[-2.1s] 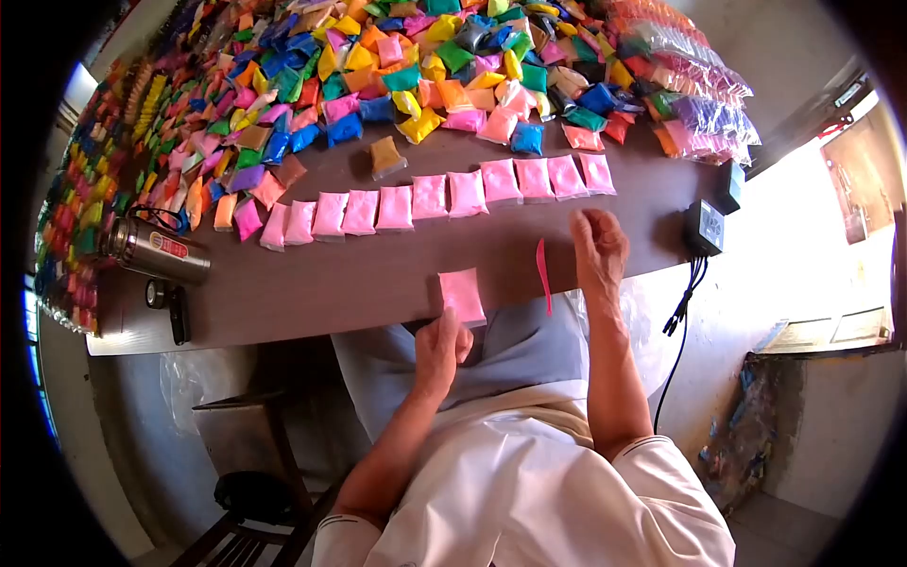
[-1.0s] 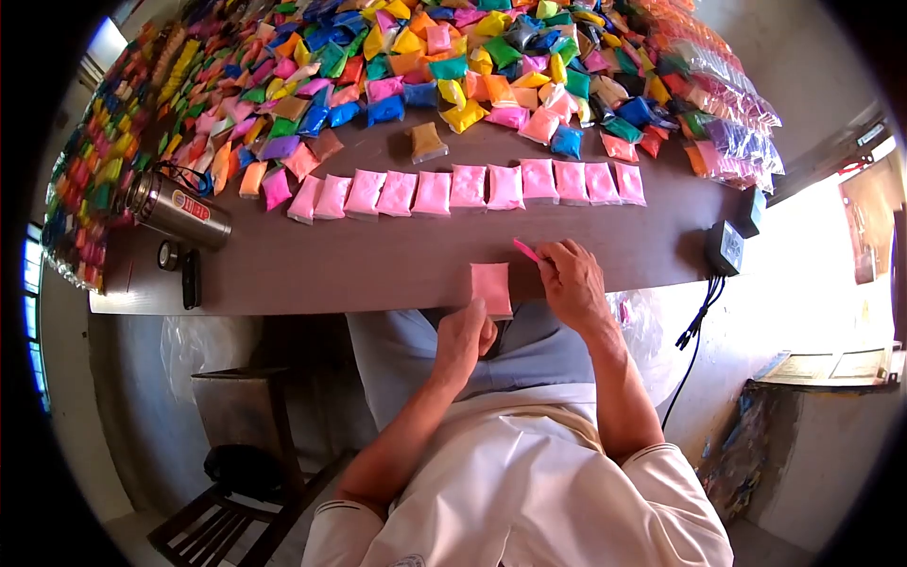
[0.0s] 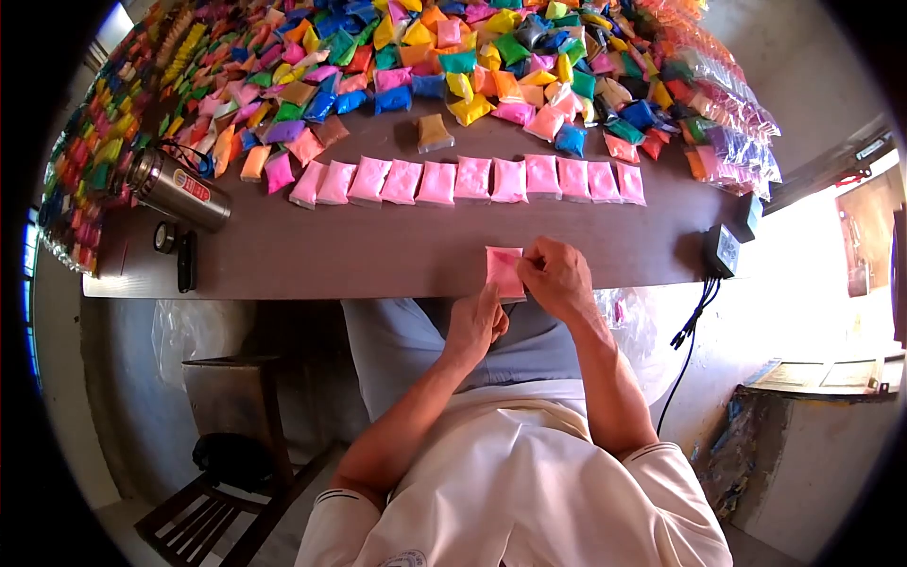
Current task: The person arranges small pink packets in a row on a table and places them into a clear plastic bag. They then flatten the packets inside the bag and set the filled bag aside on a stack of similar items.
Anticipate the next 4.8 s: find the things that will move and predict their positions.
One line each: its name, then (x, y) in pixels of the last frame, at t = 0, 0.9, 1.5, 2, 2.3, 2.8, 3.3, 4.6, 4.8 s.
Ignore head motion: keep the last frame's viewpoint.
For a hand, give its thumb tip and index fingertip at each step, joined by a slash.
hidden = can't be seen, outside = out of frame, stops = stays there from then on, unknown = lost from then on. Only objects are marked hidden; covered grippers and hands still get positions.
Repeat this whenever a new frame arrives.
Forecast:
pink plastic spatula tool: (510, 258) (482, 261) (492, 243) (530, 231) (492, 253) (517, 246) (523, 244) (482, 260) (490, 251)
small pink packet: (505, 272) (488, 272) (490, 283) (481, 282) (485, 272) (487, 276) (480, 274) stops
left hand: (495, 282)/(487, 324) (480, 280)/(476, 324) (480, 296)/(478, 338) (474, 293)/(473, 333) (481, 299)/(480, 335) (475, 302)/(489, 339) (477, 290)/(489, 323) (477, 286)/(477, 325) (478, 281)/(480, 326)
right hand: (528, 263)/(533, 266) (503, 258)/(512, 259) (516, 243)/(523, 245) (544, 233)/(550, 230) (476, 273)/(504, 256) (509, 262)/(497, 257) (531, 250)/(526, 264) (496, 264)/(507, 265) (504, 256)/(515, 260)

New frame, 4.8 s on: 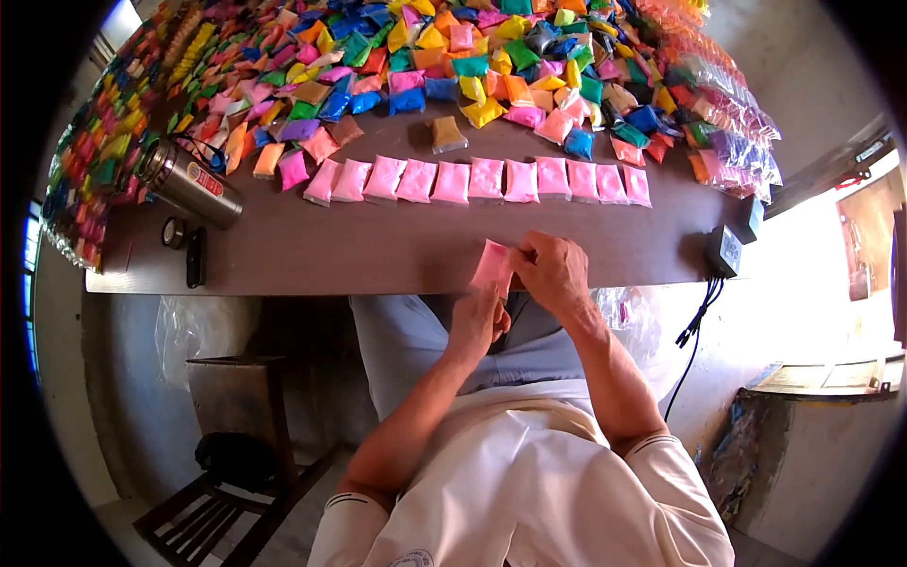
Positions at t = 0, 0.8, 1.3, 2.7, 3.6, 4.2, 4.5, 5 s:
pink plastic spatula tool: (505, 248) (493, 266) (497, 272) hidden (664, 174) (661, 173) (660, 173) (607, 177)
small pink packet: (492, 266) (489, 270) (495, 266) (639, 204) (658, 185) stops
left hand: (492, 278)/(494, 322) (498, 286)/(492, 330) (499, 281)/(491, 328) (522, 288)/(507, 330) (415, 229)/(405, 249) (419, 230)/(408, 250) stops
right hand: (518, 253)/(528, 257) (508, 261)/(519, 262) (512, 271)/(523, 270) (643, 214)/(640, 222) (651, 185)/(659, 183) (648, 179)/(660, 172) (644, 181)/(658, 173) (589, 179)/(604, 170)

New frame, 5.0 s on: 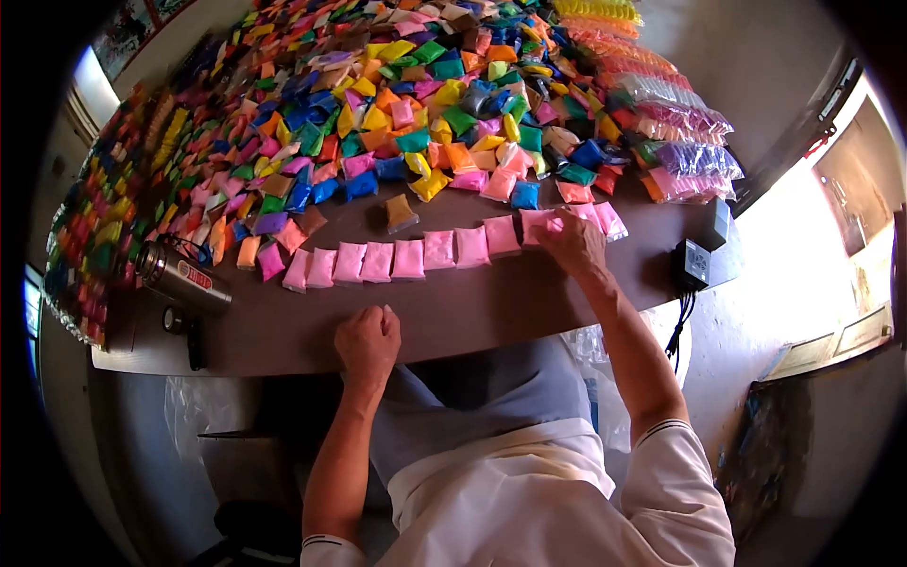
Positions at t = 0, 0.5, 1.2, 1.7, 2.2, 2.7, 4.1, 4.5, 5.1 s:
pink plastic spatula tool: (553, 224) (489, 230) (414, 250) (374, 258) (359, 249) hidden hidden hidden hidden
small pink packet: (439, 249) (439, 249) (443, 238) (455, 240) (455, 240) (455, 240) (455, 240) (455, 240) (440, 235)
small pink packet: (500, 235) (500, 227) (520, 229) stops
right hand: (535, 230)/(550, 218) (473, 244)/(488, 221) (403, 263)/(419, 239) (373, 269)/(375, 243) (353, 275)/(359, 246) (297, 285)/(289, 265) (378, 279)/(382, 276) (368, 278)/(373, 276) (422, 263)/(428, 256)

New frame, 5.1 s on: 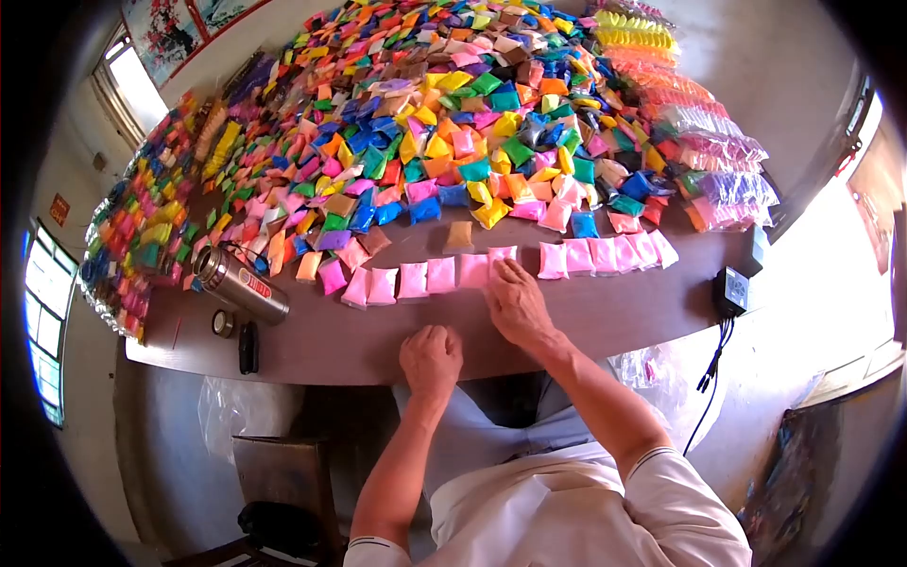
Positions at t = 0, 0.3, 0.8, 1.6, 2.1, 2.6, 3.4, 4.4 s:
pink plastic spatula tool: hidden hidden hidden hidden hidden (650, 244) (672, 251) (673, 251)
small pink packet: (662, 248) (662, 248) (662, 248) (662, 248) (660, 245) (637, 251) stops
small pink packet: (553, 261) (553, 261) (531, 260) (519, 261) stops
small pink packet: (578, 257) (578, 257) (558, 252) (544, 254) stops
small pink packet: (602, 255) (602, 255) (602, 255) (589, 253) (570, 254) stops
small pink packet: (625, 252) (625, 252) (625, 252) (611, 248) (595, 255) stops
small pink packet: (643, 251) (643, 251) (643, 251) (643, 251) (642, 249) (620, 256) stops
right hand: (486, 287)/(491, 280) (514, 279)/(517, 277) (535, 274)/(537, 270) (598, 265)/(599, 259) (660, 249)/(661, 244) (658, 251)/(658, 255) (686, 245)/(686, 240) (630, 390)/(636, 381)

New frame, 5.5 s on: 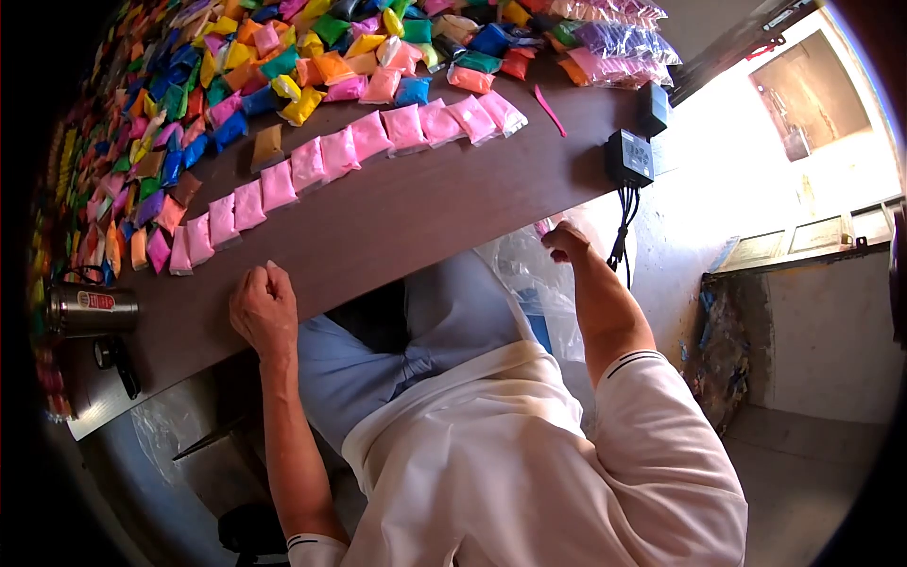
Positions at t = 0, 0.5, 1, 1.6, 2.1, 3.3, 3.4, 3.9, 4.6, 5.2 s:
long clear plastic bag: hidden hidden (531, 267) (472, 304) (467, 303) (405, 327) (404, 317) (326, 264) (464, 215) (422, 317)
left hand: (269, 261)/(268, 289) (269, 261)/(269, 289) (312, 278)/(310, 307) (413, 324)/(427, 352) (411, 360)/(431, 344) (323, 355)/(356, 372) (316, 354)/(350, 373) (261, 350)/(300, 356) (347, 377)/(363, 342) (288, 354)/(317, 324)
right hand: (542, 240)/(548, 243) (532, 261)/(537, 260) (546, 252)/(534, 261) (471, 362)/(473, 354) (442, 369)/(432, 352) (542, 268)/(526, 280) (555, 267)/(544, 289) (522, 291)/(531, 278) (497, 294)/(469, 281) (538, 251)/(499, 270)

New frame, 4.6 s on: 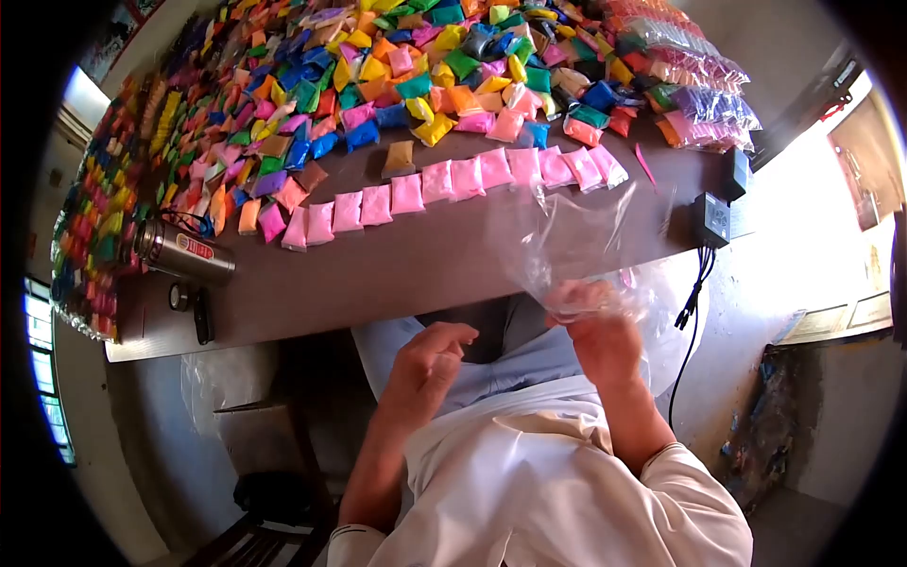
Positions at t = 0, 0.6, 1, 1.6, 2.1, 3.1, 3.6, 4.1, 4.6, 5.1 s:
long clear plastic bag: (578, 248) (528, 326) (515, 323) (492, 277) (479, 288) (482, 267) (502, 252) (490, 242) (485, 247) (485, 225)
left hand: (462, 358)/(473, 338) (404, 334)/(430, 317) (412, 314)/(433, 320) (397, 311)/(417, 327) (378, 306)/(396, 312) (397, 276)/(419, 303) (420, 270)/(426, 275) (403, 258)/(416, 269) (382, 244)/(405, 259) (400, 262)/(410, 263)
right hand: (594, 315)/(573, 302) (628, 287)/(596, 298) (612, 299)/(567, 292) (598, 263)/(606, 243) (596, 258)/(595, 252) (481, 346)/(485, 313) (454, 338)/(442, 312) (451, 321)/(443, 310) (429, 317)/(410, 298) (420, 294)/(425, 294)

